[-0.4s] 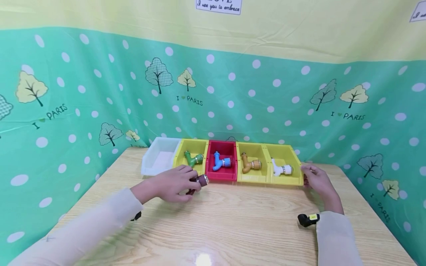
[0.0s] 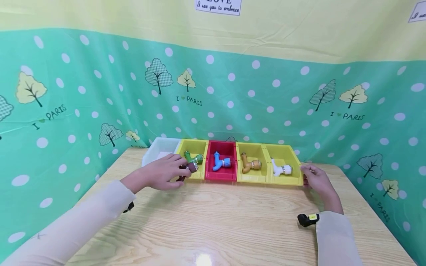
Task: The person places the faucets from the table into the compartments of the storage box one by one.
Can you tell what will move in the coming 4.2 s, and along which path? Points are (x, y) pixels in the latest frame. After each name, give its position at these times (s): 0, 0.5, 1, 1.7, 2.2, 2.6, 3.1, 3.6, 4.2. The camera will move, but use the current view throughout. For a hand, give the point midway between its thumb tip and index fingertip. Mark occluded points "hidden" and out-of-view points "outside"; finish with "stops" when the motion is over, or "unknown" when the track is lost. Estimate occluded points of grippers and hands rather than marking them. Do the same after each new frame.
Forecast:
dark brown faucet: (188, 169) (174, 154) (162, 152) (166, 154) (166, 155) stops
left hand: (183, 183) (168, 167) (157, 161) (159, 163) (161, 163) stops

